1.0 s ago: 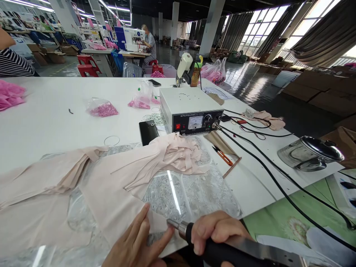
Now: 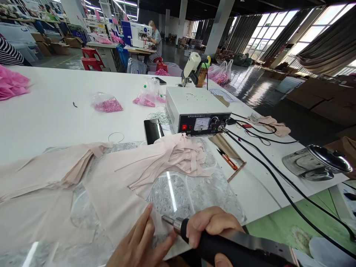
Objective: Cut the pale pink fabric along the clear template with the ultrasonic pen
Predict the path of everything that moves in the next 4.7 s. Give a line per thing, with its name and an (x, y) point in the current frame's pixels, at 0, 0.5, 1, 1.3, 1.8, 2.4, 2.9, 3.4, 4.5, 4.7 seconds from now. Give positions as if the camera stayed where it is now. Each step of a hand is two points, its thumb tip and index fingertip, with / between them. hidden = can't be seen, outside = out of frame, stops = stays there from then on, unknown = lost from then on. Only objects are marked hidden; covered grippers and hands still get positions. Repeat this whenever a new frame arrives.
black ultrasonic cutting pen: (234, 250) (227, 244) (223, 241) (220, 237) (218, 234) outside (248, 249) (249, 243) outside outside
pale pink fabric piece: (117, 209) (117, 208) (115, 208) (116, 208) (115, 208) (117, 229) (117, 231) (124, 218) (129, 205) (126, 211)
left hand: (165, 262)/(176, 230) (171, 257)/(177, 230) (171, 255)/(177, 229) (170, 255)/(177, 230) (170, 255)/(177, 229) (132, 203)/(149, 199) (139, 205)/(148, 197) (143, 176)/(148, 178) (139, 201)/(145, 192) (136, 205)/(140, 201)
right hand: (220, 254)/(210, 235) (213, 247)/(205, 232) (206, 233)/(197, 229) (200, 233)/(194, 220) (194, 230)/(190, 219) outside/(244, 254) (223, 233)/(214, 215) (224, 220)/(218, 206) outside/(237, 254) outside/(230, 257)

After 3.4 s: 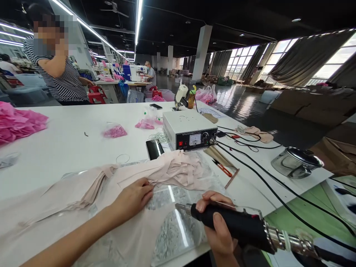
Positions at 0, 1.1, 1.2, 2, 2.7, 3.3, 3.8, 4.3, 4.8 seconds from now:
black ultrasonic cutting pen: (236, 226) (251, 252) (245, 255) outside outside outside outside outside outside
pale pink fabric piece: (136, 234) (141, 218) (139, 223) (152, 218) stops
left hand: (150, 191)/(155, 193) (149, 213)/(153, 206) (147, 217)/(150, 215) (162, 212)/(178, 224) (160, 217)/(175, 228) (166, 223)/(177, 234) (166, 224)/(176, 236) (167, 227)/(177, 240) (167, 226)/(177, 236)
right hand: (217, 212)/(213, 202) (241, 252)/(226, 232) (235, 258)/(222, 235) (257, 261)/(244, 239) (248, 259)/(236, 238) (244, 261)/(233, 241) (242, 261)/(231, 240) (246, 263)/(233, 240) (242, 262)/(230, 241)

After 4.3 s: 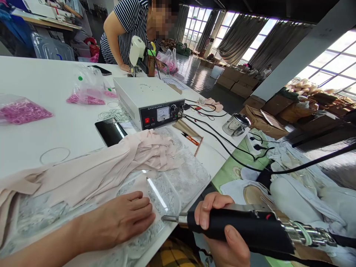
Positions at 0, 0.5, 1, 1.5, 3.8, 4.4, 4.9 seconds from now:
black ultrasonic cutting pen: (242, 228) (240, 230) (241, 230) (240, 231) (239, 240) (238, 237) (235, 237)
left hand: (145, 220)/(159, 225) (146, 219)/(158, 221) (146, 220)/(157, 220) (146, 220)/(156, 223) (147, 221)/(159, 225) (140, 220)/(157, 217) (134, 217)/(155, 214)
right hand: (231, 225)/(218, 209) (228, 227)/(215, 212) (228, 229)/(215, 211) (226, 232)/(213, 212) (220, 237)/(209, 220) (218, 237)/(205, 219) (212, 235)/(205, 220)

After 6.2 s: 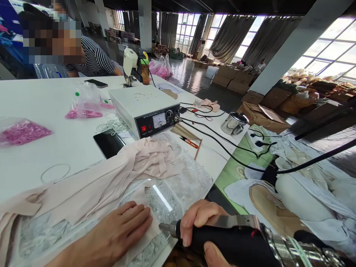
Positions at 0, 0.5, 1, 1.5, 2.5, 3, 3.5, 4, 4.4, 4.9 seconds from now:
black ultrasonic cutting pen: (229, 244) (225, 233) (214, 222) (220, 224) (229, 243) (222, 230) (217, 224) (230, 248) (221, 244) (228, 255)
pale pink fabric piece: (128, 237) (128, 236) (128, 236) (129, 239) (133, 241) (133, 247) (133, 242) (136, 252) (129, 253) (122, 259)
left hand: (131, 228)/(154, 222) (129, 228)/(152, 222) (128, 229)/(152, 224) (129, 231)/(153, 226) (134, 232)/(152, 225) (142, 232)/(153, 228) (139, 232)/(153, 227) (128, 255)/(150, 244) (138, 222)/(154, 209) (146, 224)/(155, 193)
right hand: (207, 239)/(195, 227) (204, 232)/(194, 216) (190, 223)/(185, 208) (199, 224)/(192, 210) (213, 229)/(197, 226) (204, 226)/(196, 212) (191, 222)/(188, 213) (211, 247)/(195, 232) (198, 244)/(186, 228) (204, 262)/(193, 238)

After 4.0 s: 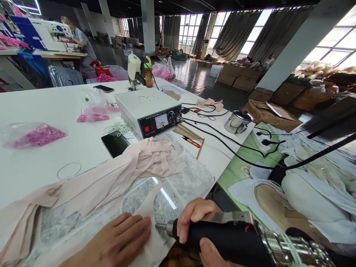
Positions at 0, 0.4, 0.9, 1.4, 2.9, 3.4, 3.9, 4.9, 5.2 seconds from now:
black ultrasonic cutting pen: (224, 239) (216, 235) (221, 243) (222, 257) (223, 257) (224, 251) (219, 232) (212, 219) (206, 214)
pale pink fabric piece: (139, 243) (133, 243) (127, 248) (128, 250) (137, 241) (138, 231) (137, 242) stops
left hand: (132, 244)/(153, 236) (141, 216)/(156, 204) (149, 218)/(157, 190) (150, 213)/(147, 209) (154, 221)/(150, 205) (154, 226)/(151, 204) (154, 231)/(152, 204) (156, 232)/(153, 204) (157, 233)/(153, 204)
right hand: (206, 237)/(191, 223) (195, 235)/(184, 220) (198, 249)/(189, 228) outside/(188, 240) outside/(185, 260) (225, 266)/outside (205, 220)/(193, 218) (191, 219)/(185, 207) (186, 212)/(182, 205)

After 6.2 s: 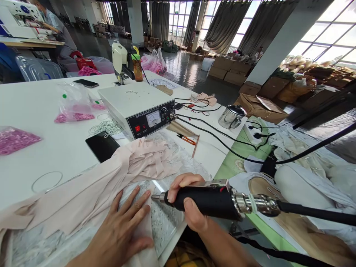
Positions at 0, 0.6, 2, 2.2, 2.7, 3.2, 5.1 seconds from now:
black ultrasonic cutting pen: (207, 200) (206, 197) (207, 198) (209, 199) (208, 204) (226, 205) hidden
pale pink fabric piece: (133, 248) (134, 251) (134, 252) (134, 252) (134, 253) outside hidden
right hand: (184, 200)/(181, 187) (182, 195)/(182, 184) (182, 200)/(180, 188) (186, 203)/(183, 190) (183, 209)/(182, 197) (208, 202)/(199, 191) outside

